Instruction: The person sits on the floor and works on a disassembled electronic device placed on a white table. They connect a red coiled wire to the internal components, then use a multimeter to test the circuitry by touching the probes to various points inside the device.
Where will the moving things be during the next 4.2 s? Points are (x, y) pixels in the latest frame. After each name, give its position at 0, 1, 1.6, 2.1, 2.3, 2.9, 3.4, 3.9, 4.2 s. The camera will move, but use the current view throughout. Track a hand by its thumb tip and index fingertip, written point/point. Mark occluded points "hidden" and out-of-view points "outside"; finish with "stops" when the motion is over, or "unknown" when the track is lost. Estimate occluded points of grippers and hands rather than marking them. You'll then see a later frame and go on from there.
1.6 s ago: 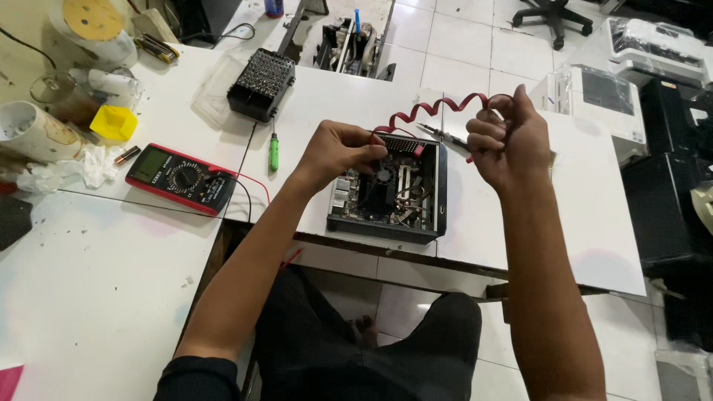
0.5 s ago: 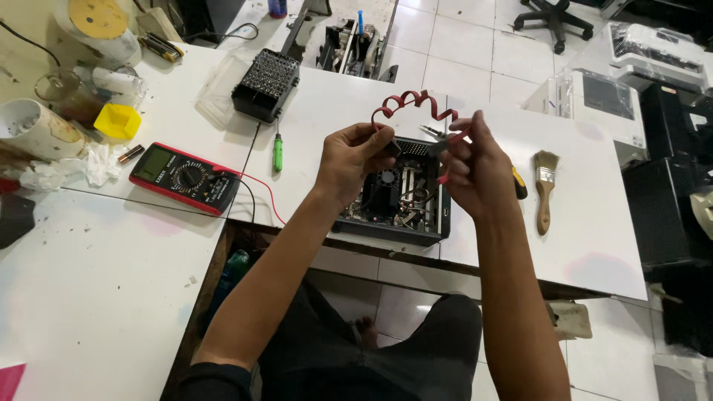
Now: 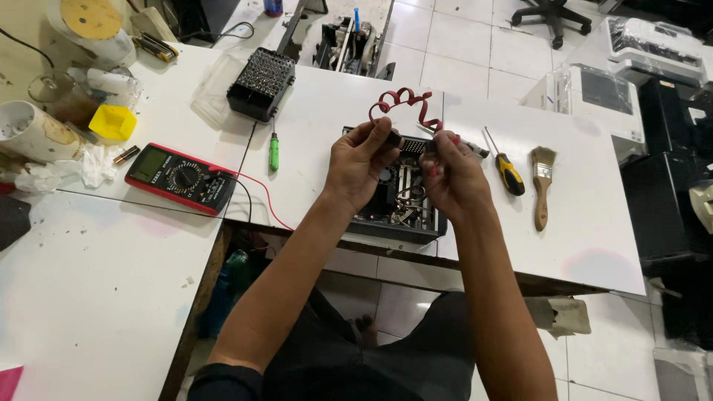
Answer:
red coiled cable: (408, 96) (410, 173) (422, 185) (418, 135) (417, 135) (411, 151) (409, 134) (406, 147) (415, 147)
left hand: (385, 121)/(386, 124) (388, 193)/(385, 185) (391, 193)/(395, 188) (399, 169)/(397, 161) (397, 174)/(395, 165) (399, 202)/(401, 193) (396, 176)/(395, 166) (383, 167)/(388, 151) (385, 170)/(395, 155)
right hand: (440, 138)/(438, 140) (412, 151)/(419, 154) (418, 156)/(420, 153) (413, 148)/(422, 151) (412, 149)/(421, 152) (409, 148)/(416, 149) (418, 176)/(410, 170) (412, 211)/(411, 209) (420, 201)/(418, 194)

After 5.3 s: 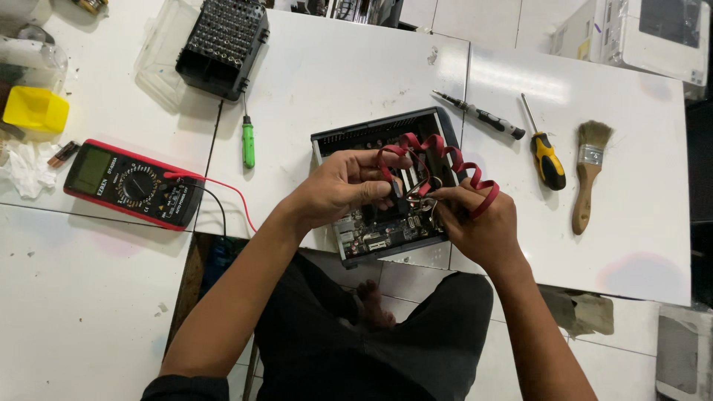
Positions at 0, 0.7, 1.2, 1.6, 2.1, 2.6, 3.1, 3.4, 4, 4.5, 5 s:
red coiled cable: (446, 154) (460, 176) (471, 199) (472, 203) (473, 198) (477, 200) (482, 203) (480, 186) (496, 211) (470, 214) (490, 208)
left hand: (392, 189)/(406, 161) (412, 207)/(421, 196) (415, 205)/(407, 221) (415, 206)/(408, 221) (412, 204)/(409, 213) (417, 205)/(419, 216) (422, 202)/(412, 216) (423, 197)/(410, 211) (309, 156)/(314, 142) (356, 179)/(356, 148) (348, 276)/(340, 242)
right hand: (440, 203)/(435, 197) (438, 206)/(437, 201) (433, 208)/(440, 203) (442, 210)/(445, 199) (444, 208)/(449, 211) (447, 208)/(452, 212) (448, 204)/(443, 192) (474, 182)/(459, 172) (609, 206)/(598, 204) (512, 188)/(508, 171) (587, 99)/(578, 93)

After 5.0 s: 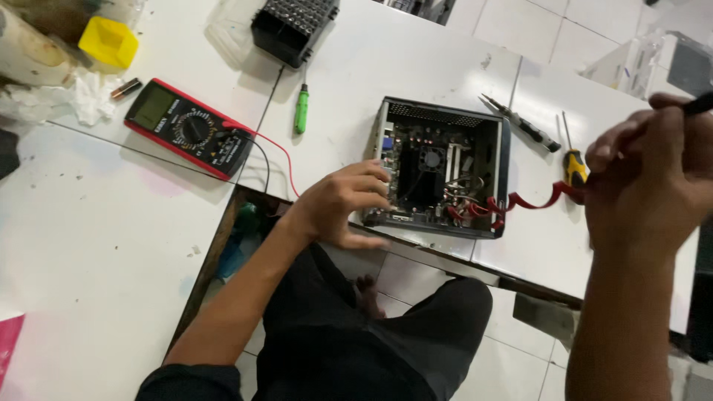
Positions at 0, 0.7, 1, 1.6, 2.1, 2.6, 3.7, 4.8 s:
red coiled cable: (540, 203) (545, 189) (543, 196) (543, 210) (551, 233) (494, 262) (496, 256) (478, 246)
left hand: (390, 247)/(388, 215) (448, 273)/(463, 266) (441, 268)/(458, 267) (431, 262)/(423, 253) (428, 234)/(402, 230) (570, 179)/(587, 149) (522, 172)/(522, 167) (477, 198)/(476, 199)
right hand: (657, 113)/(650, 106) (689, 122)/(659, 121) (668, 135)/(641, 130) (645, 161)/(640, 139) (647, 172)/(623, 163) (536, 188)/(538, 225) (549, 186)/(523, 199) (491, 195)/(481, 195)

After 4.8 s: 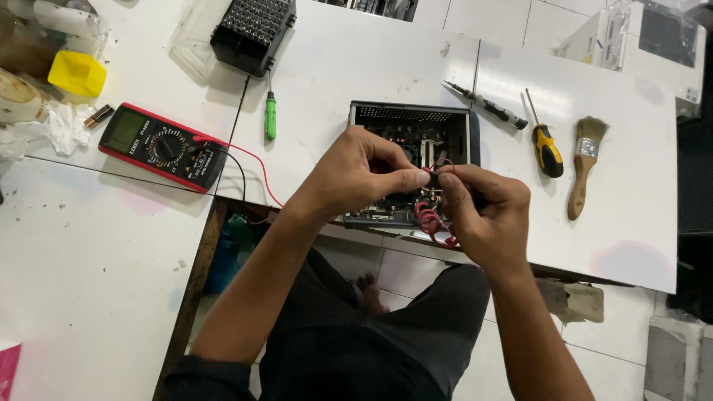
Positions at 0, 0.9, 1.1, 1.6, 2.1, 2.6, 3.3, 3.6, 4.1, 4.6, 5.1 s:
red coiled cable: (435, 225) (430, 215) (488, 169) (393, 175) (394, 150) (426, 158) (464, 150) (471, 149) (432, 155) (416, 129) (391, 95)
left hand: (425, 178)/(426, 179) (429, 152)/(423, 90) (459, 206)/(461, 139) (383, 154)/(380, 115) (394, 122)/(383, 83) (421, 173)/(458, 127) (394, 179)/(384, 174) (386, 168)/(385, 161) (411, 181)/(413, 146) (405, 161)/(417, 113) (377, 135)/(385, 90)
right hand: (442, 174)/(434, 175) (443, 140)/(434, 141) (523, 63)/(516, 60) (440, 147)/(438, 134) (438, 168)/(423, 157) (435, 182)/(428, 180) (475, 156)/(456, 143) (480, 156)/(484, 124) (440, 169)/(440, 164) (440, 170)/(422, 144) (432, 175)/(416, 167)

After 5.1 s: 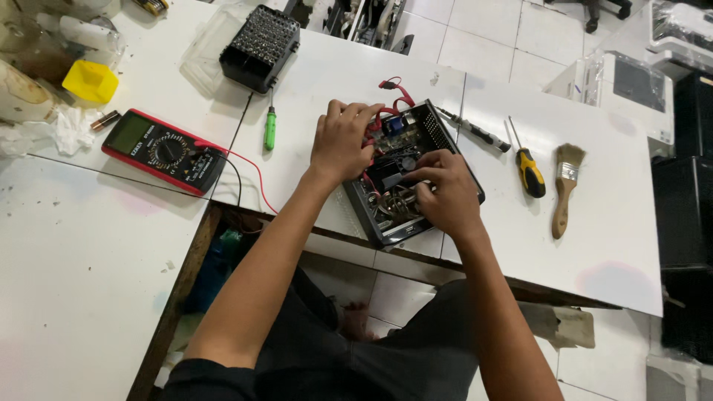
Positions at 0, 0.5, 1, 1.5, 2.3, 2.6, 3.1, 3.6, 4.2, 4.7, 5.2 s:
red coiled cable: (384, 113) (380, 115) (403, 127) (407, 131) (399, 129) (399, 130) (400, 131) (400, 130) (400, 128) (421, 135) (409, 47)
left hand: (371, 149)/(379, 108) (370, 145)/(379, 107) (377, 140)/(398, 119) (379, 145)/(399, 127) (378, 144)/(397, 123) (380, 145)/(397, 122) (380, 146)/(398, 122) (381, 146)/(397, 121) (379, 147)/(399, 122) (397, 164)/(434, 111) (448, 58)/(444, 87)
right hand: (422, 187)/(406, 178) (427, 186)/(415, 171) (431, 184)/(415, 165) (425, 186)/(410, 173) (433, 182)/(420, 164) (433, 184)/(420, 162) (431, 185)/(424, 163) (429, 186)/(424, 162) (425, 187)/(412, 171) (443, 177)/(438, 152) (433, 168)/(427, 162)

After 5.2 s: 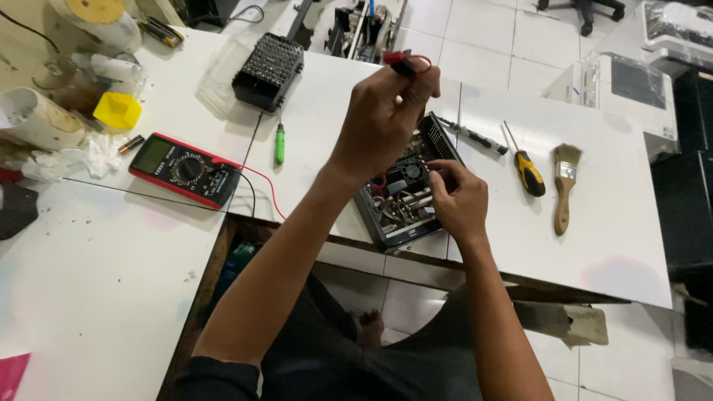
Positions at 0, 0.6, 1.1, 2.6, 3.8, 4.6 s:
red coiled cable: (399, 67) (448, 96) (436, 152) (375, 185) (353, 180) (350, 188)
left hand: (432, 74)/(432, 99) (452, 104)/(446, 99) (441, 153)/(412, 165) (427, 137)/(425, 130) (385, 114)/(384, 126) (389, 122)/(383, 128)
right hand: (433, 173)/(426, 168) (452, 158)/(456, 139) (442, 130)/(442, 129) (436, 128)/(430, 124) (373, 168)/(376, 171) (370, 167)/(374, 177)

